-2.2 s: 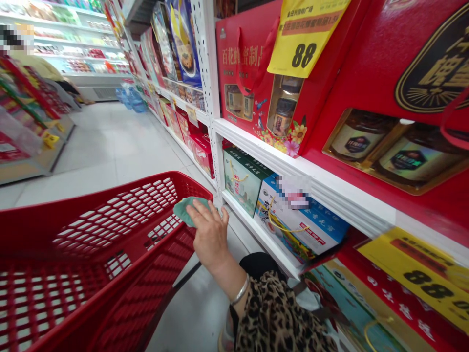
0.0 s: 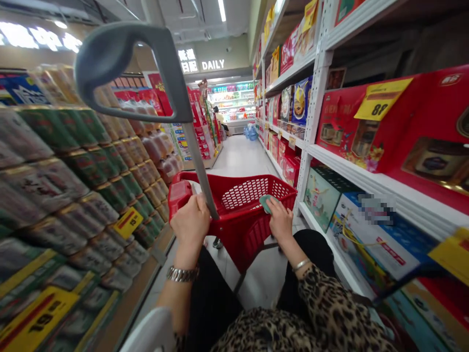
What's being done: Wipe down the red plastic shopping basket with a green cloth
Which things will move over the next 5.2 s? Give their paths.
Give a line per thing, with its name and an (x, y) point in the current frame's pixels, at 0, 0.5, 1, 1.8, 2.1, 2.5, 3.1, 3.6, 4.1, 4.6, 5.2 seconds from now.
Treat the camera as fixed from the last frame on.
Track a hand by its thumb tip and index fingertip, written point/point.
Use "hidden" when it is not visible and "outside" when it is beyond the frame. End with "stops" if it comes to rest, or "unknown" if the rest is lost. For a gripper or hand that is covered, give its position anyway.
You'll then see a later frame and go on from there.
red plastic shopping cart: (238, 210) (235, 209) (229, 224) (208, 231) (210, 226) (228, 210) (228, 219) (215, 218) (210, 221) (207, 221) (206, 221)
green cloth: (267, 202) (240, 222) (266, 216) (243, 222) (238, 219) (220, 221) (264, 206) (237, 217) (245, 216) (279, 196) (278, 200)
left hand: (199, 196)/(200, 206) (217, 226)/(206, 226) (208, 239)/(195, 248) (181, 211)/(184, 199) (177, 196)/(190, 200) (180, 193)/(191, 194) (163, 193)/(194, 196) (181, 203)/(194, 202) (173, 207)/(186, 205) stops
right hand: (274, 214)/(262, 201) (252, 235)/(235, 222) (276, 230)/(262, 216) (251, 233)/(238, 222) (244, 231)/(232, 218) (229, 233)/(213, 223) (269, 215)/(262, 204) (247, 229)/(232, 218) (255, 225)/(241, 215) (288, 203)/(278, 194) (282, 211)/(274, 199)

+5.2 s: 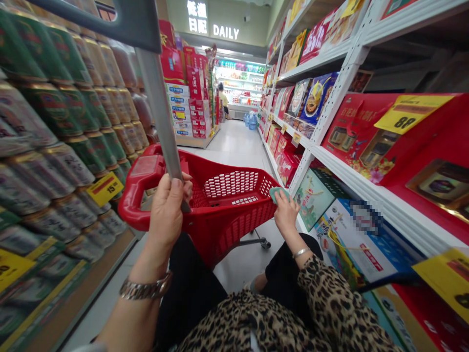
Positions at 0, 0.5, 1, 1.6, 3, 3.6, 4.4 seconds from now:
red plastic shopping cart: (214, 203) (213, 204) (211, 204) (214, 205) (212, 201) (222, 200) (231, 192)
green cloth: (277, 195) (240, 205) (232, 204) (279, 191) (234, 201) (272, 187) (276, 187)
left hand: (181, 178)/(188, 180) (180, 177)/(189, 179) (179, 177)/(189, 179) (179, 176)/(189, 179) (166, 166)/(182, 174) (168, 153)/(189, 168) (179, 131)/(194, 154)
right hand: (280, 206)/(273, 193) (245, 221)/(233, 203) (241, 217)/(227, 202) (284, 202)/(278, 189) (242, 213)/(229, 200) (279, 196)/(271, 185) (283, 190)/(276, 187)

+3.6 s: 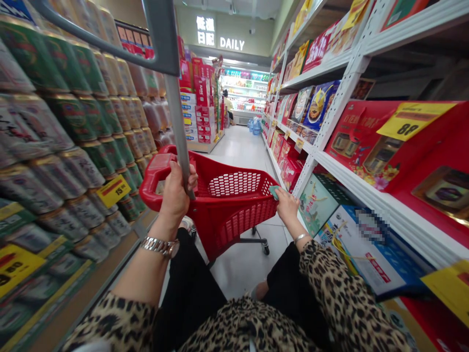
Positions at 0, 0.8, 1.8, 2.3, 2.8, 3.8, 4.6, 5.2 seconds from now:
red plastic shopping cart: (224, 203) (233, 195) (243, 200) (236, 201) (238, 205) (233, 209) stops
green cloth: (275, 192) (279, 191) (253, 195) (260, 200) (256, 199) (271, 198) (245, 209) (265, 201)
left hand: (175, 157)/(193, 172) (186, 137)/(198, 159) (196, 134)/(205, 155) (209, 168)/(212, 173) (219, 210)/(211, 212) (198, 214)/(187, 231) stops
right hand: (281, 201)/(274, 190) (286, 195)/(279, 192) (255, 205)/(245, 193) (265, 210)/(255, 196) (264, 211)/(253, 197) (278, 210)/(268, 196) (252, 225)/(237, 209) (274, 214)/(263, 199)

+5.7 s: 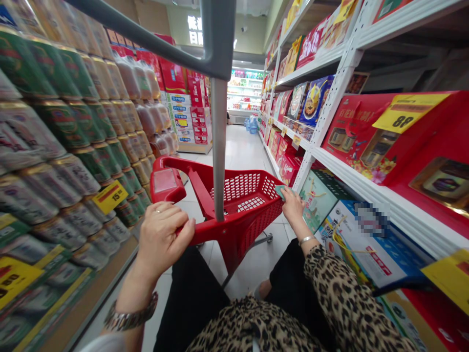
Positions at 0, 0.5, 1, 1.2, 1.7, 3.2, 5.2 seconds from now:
green cloth: (281, 192) (280, 196) (253, 212) (249, 213) (276, 196) (232, 221) (254, 188)
left hand: (192, 217)/(181, 236) (188, 217)/(179, 237) (181, 220)/(177, 239) stops
right hand: (287, 201)/(279, 189) (285, 207)/(277, 195) (262, 227)/(247, 212) (261, 228)/(243, 214) (285, 206)/(275, 194) (242, 238)/(223, 222) (259, 196)/(249, 189)

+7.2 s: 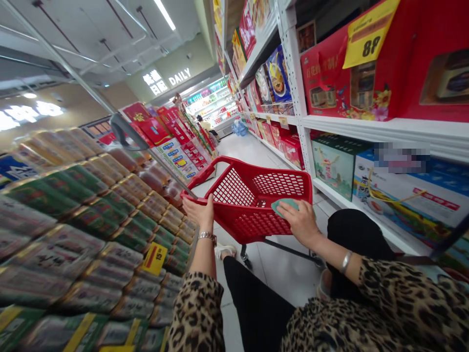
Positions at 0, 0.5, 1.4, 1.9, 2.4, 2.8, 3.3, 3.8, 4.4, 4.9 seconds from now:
red plastic shopping cart: (249, 203) (251, 201) (270, 193) (266, 204) (268, 205) (268, 203) (260, 210) (257, 206) (259, 203) (256, 207)
green cloth: (283, 206) (291, 195) (254, 201) (284, 199) (289, 194) (255, 214) (302, 195) (310, 181) (244, 218) (286, 198)
left hand: (211, 196)/(186, 196) (218, 198)/(192, 190) (237, 203)/(224, 207) (234, 212)/(218, 213) (237, 211)/(220, 217) (233, 216)/(218, 219) (230, 217)/(216, 221) (236, 216)/(218, 224) (218, 218)/(216, 225) (219, 218)/(215, 226)
right hand: (288, 213)/(274, 209) (295, 201)/(282, 196) (258, 211)/(244, 206) (285, 210)/(274, 205) (295, 207)/(282, 197) (260, 225)/(248, 222) (310, 207)/(294, 200) (315, 193)/(303, 181) (252, 230)/(239, 229) (293, 207)/(279, 206)

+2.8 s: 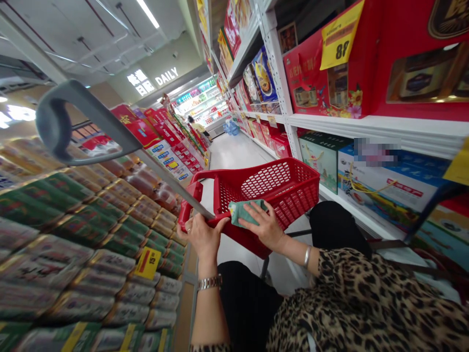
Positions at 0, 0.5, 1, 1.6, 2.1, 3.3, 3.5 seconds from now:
red plastic shopping cart: (256, 200) (249, 208) (246, 205) (248, 201) (245, 206) (248, 200) (248, 201)
green cloth: (244, 212) (289, 191) (297, 177) (234, 216) (274, 195) (227, 215) (224, 217)
left hand: (223, 215)/(208, 220) (220, 216)/(206, 222) (225, 215)/(208, 224) (208, 218)/(206, 225) (209, 218)/(205, 226) stops
right hand: (250, 222)/(237, 220) (296, 203)/(282, 196) (301, 189)/(290, 178) (242, 227)/(229, 228) (281, 204)/(268, 203) (233, 225)/(218, 219) (227, 229)/(213, 226)

